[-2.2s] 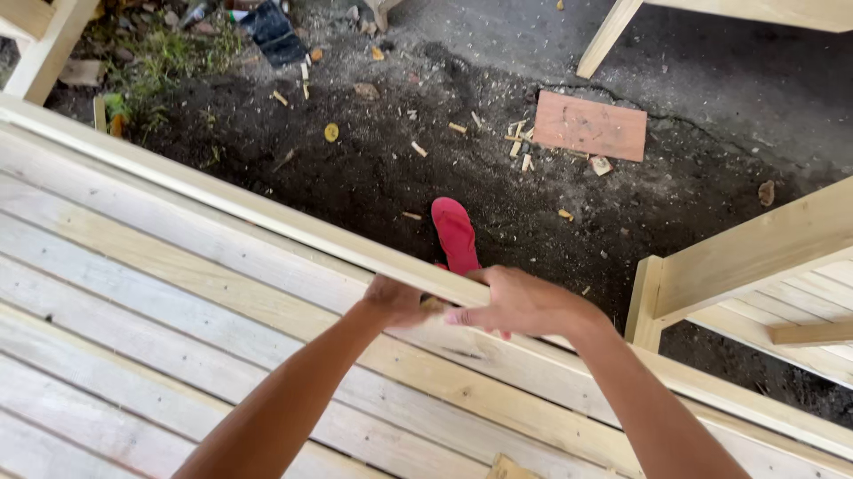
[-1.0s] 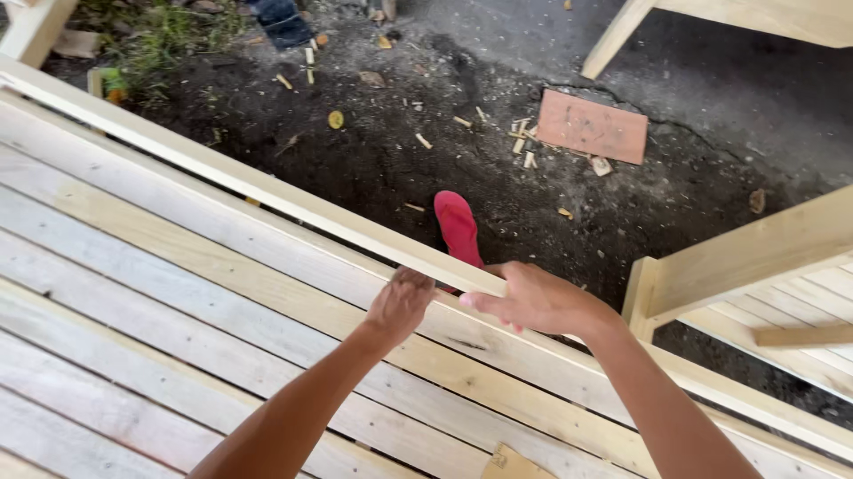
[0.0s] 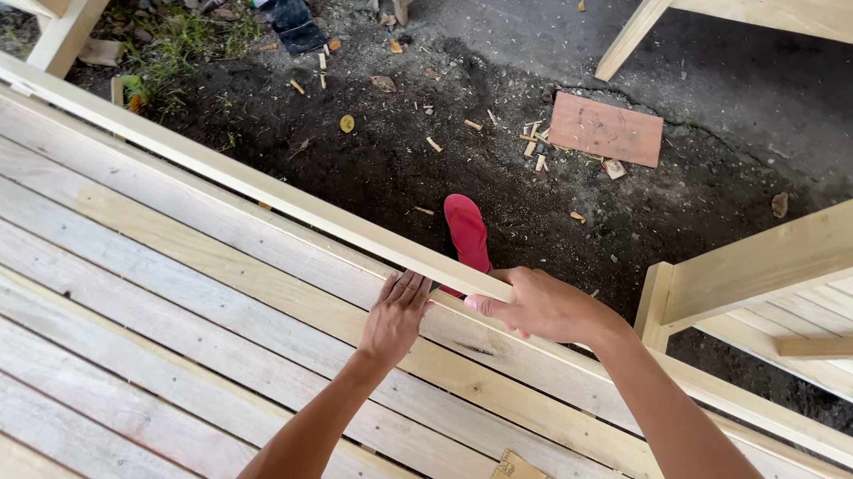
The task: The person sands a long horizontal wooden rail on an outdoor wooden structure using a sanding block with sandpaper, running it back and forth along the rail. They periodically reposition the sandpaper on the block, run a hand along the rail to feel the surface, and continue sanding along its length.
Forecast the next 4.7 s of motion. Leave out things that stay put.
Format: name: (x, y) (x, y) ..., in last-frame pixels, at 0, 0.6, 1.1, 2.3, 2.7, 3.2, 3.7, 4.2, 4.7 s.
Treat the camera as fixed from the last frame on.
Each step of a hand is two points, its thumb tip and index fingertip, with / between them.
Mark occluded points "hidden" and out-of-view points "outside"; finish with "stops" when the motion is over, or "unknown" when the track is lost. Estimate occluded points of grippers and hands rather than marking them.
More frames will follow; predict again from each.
black sandpaper strip with tan backing: hidden hidden (419, 278) hidden hidden (400, 268) (395, 264) (377, 256) hidden
left hand: (430, 296)/(426, 274) (426, 289)/(425, 268) (419, 298)/(417, 273) (406, 273)/(402, 272) (391, 266)/(396, 264) (394, 278)/(394, 257) (389, 273)/(389, 257) (373, 263)/(373, 244) (368, 250)/(362, 236)

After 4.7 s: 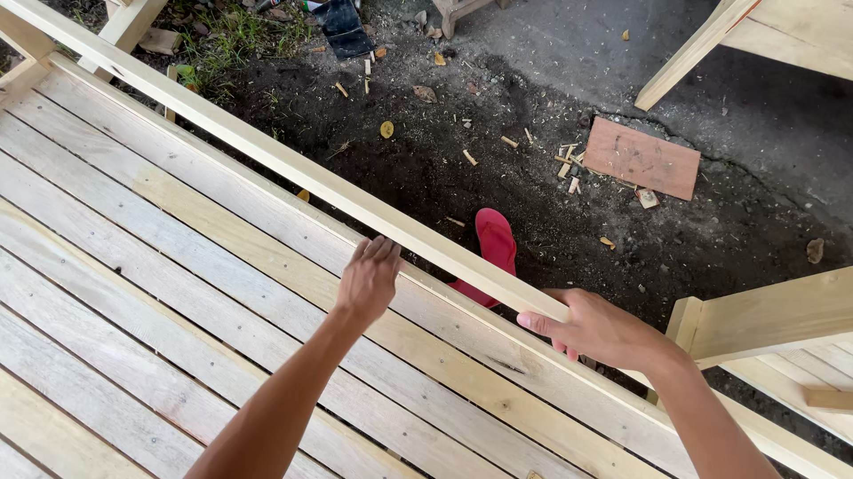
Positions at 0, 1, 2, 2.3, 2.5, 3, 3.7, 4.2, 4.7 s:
black sandpaper strip with tan backing: hidden hidden (454, 299) (446, 313) (445, 317) (453, 323) (461, 322) (461, 326) (464, 338)
left hand: (402, 256)/(396, 242) (400, 271)/(399, 269) (461, 295)/(449, 286) (443, 318)/(442, 334) (439, 329)/(435, 347) (446, 333)/(447, 359) (453, 333)/(458, 356) (452, 338)/(452, 362) (454, 348)/(460, 373)
right hand: (513, 318)/(530, 321) (510, 316)/(528, 318) (461, 291)/(460, 292) (461, 287)/(452, 291) (460, 283)/(449, 286) (464, 280)/(456, 283) (471, 284)/(465, 287) (477, 286)/(470, 293) (472, 289)/(471, 300)

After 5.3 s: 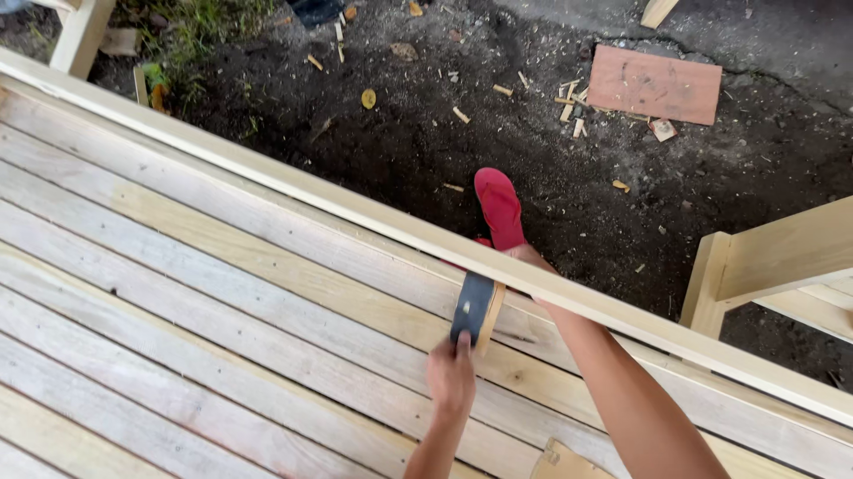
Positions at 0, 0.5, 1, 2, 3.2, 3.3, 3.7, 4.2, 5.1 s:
black sandpaper strip with tan backing: (476, 310) (486, 307) (491, 310) (514, 315) (530, 318) (531, 325) (548, 328) (552, 334) (567, 335)
left hand: (466, 331)/(468, 348) (479, 325)/(485, 341) (483, 329)/(487, 348) (506, 338)/(509, 357) (522, 325)/(513, 341) (522, 336)/(513, 350) (541, 338)/(536, 356) (544, 347)/(540, 365) (561, 340)/(557, 366)
right hand: (490, 255)/(490, 266) (490, 261)/(494, 269) (498, 269)/(503, 273) (509, 270)/(515, 266) (532, 281)/(532, 282) (538, 285)/(544, 287) (556, 281)/(565, 286) (561, 287)/(569, 291) (571, 292)/(579, 302)

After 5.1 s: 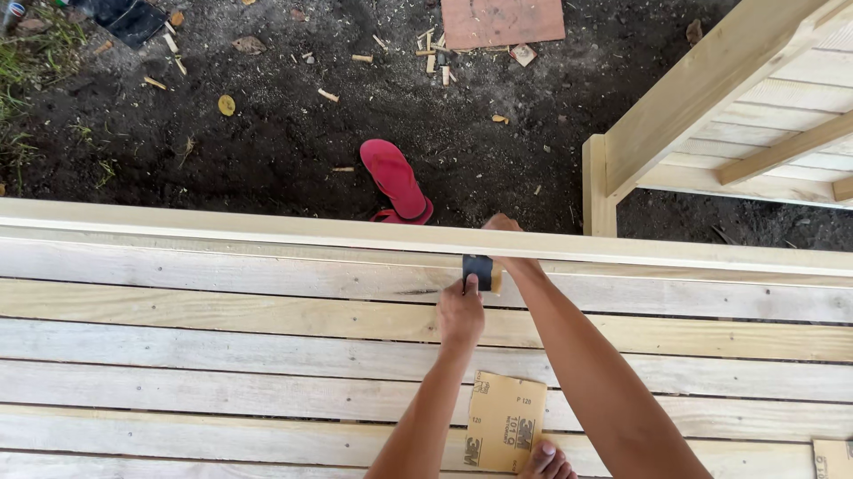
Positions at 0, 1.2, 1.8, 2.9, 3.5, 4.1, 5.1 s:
black sandpaper strip with tan backing: (480, 273) (485, 281) (504, 289) hidden hidden hidden (440, 279)
left hand: (473, 279)/(478, 304) (478, 288)/(479, 319) (490, 281)/(483, 277) (485, 264)/(481, 264) (482, 255)/(478, 254) (460, 262)/(457, 258) (438, 250)/(434, 252)
right hand: (473, 232)/(484, 239) (492, 285)/(483, 309) (497, 290)/(495, 320) (484, 289)/(482, 305) (471, 296)/(474, 313) (449, 272)/(451, 301) (432, 283)/(434, 313)

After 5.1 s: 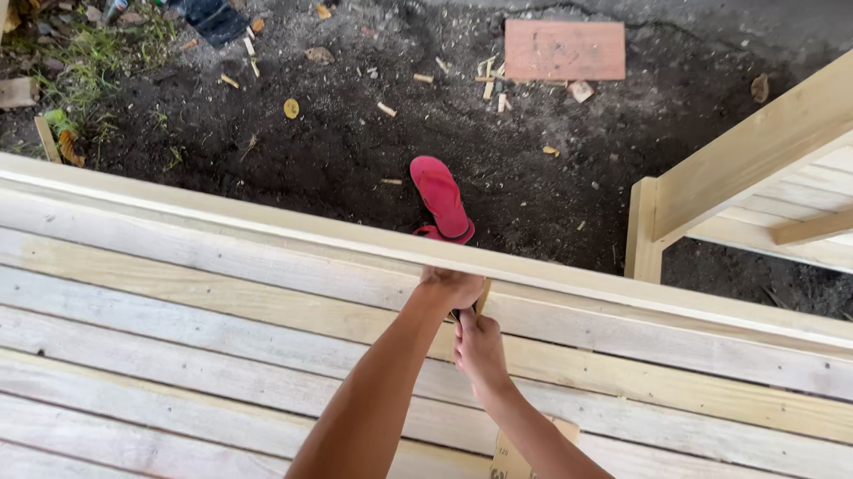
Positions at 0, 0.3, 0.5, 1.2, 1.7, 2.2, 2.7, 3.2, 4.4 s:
black sandpaper strip with tan backing: (475, 302) (469, 299) (465, 297) (451, 270) (445, 297) (437, 292) (444, 289) (437, 274) (426, 264)
left hand: (476, 273)/(470, 273) (471, 267)/(464, 269) (460, 270)/(455, 269) (450, 271)/(452, 291) (445, 297)/(462, 318) (432, 298)/(448, 318) (436, 289)/(449, 304) (432, 276)/(445, 292) (426, 264)/(439, 272)
right hand: (467, 304)/(466, 335) (453, 286)/(454, 306) (453, 302)/(453, 336) (458, 263)/(474, 276) (430, 269)/(444, 249) (421, 259)/(441, 257) (417, 255)/(436, 247) (412, 246)/(423, 250) (412, 241)/(435, 259)

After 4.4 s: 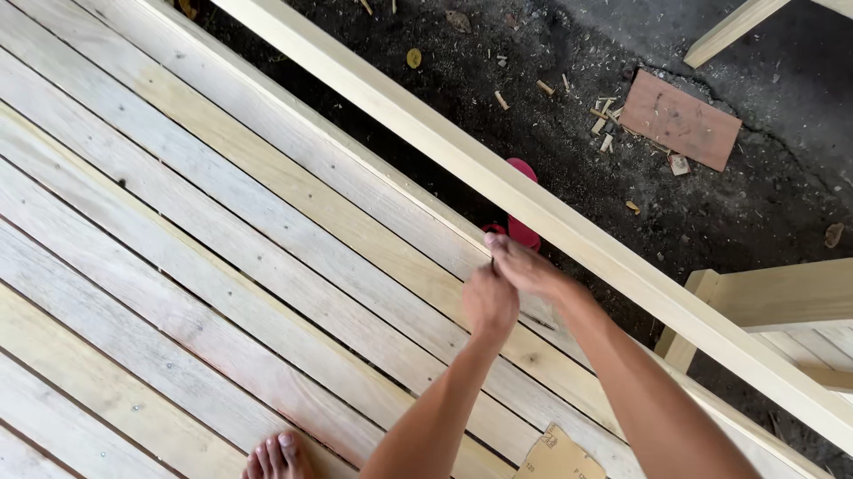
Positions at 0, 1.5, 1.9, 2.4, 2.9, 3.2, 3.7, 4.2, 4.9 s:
black sandpaper strip with tan backing: (494, 263) (474, 271) (455, 238) (456, 256) (460, 257) (457, 252) (453, 244) (451, 260) (449, 224)
left hand: (502, 263)/(504, 276) (465, 265)/(472, 281) (461, 252)/(463, 262) (459, 261)/(461, 270) (452, 262)/(458, 290) (464, 237)/(464, 256) (461, 249)/(463, 263) (461, 257)/(464, 273) (452, 249)/(454, 274)
right hand: (491, 236)/(498, 262) (452, 222)/(468, 228) (444, 220)/(463, 213) (440, 221)/(462, 209) (446, 222)/(464, 218) (441, 217)/(455, 209) (446, 225)/(460, 212) (439, 228)/(460, 207) (439, 215)/(464, 198)

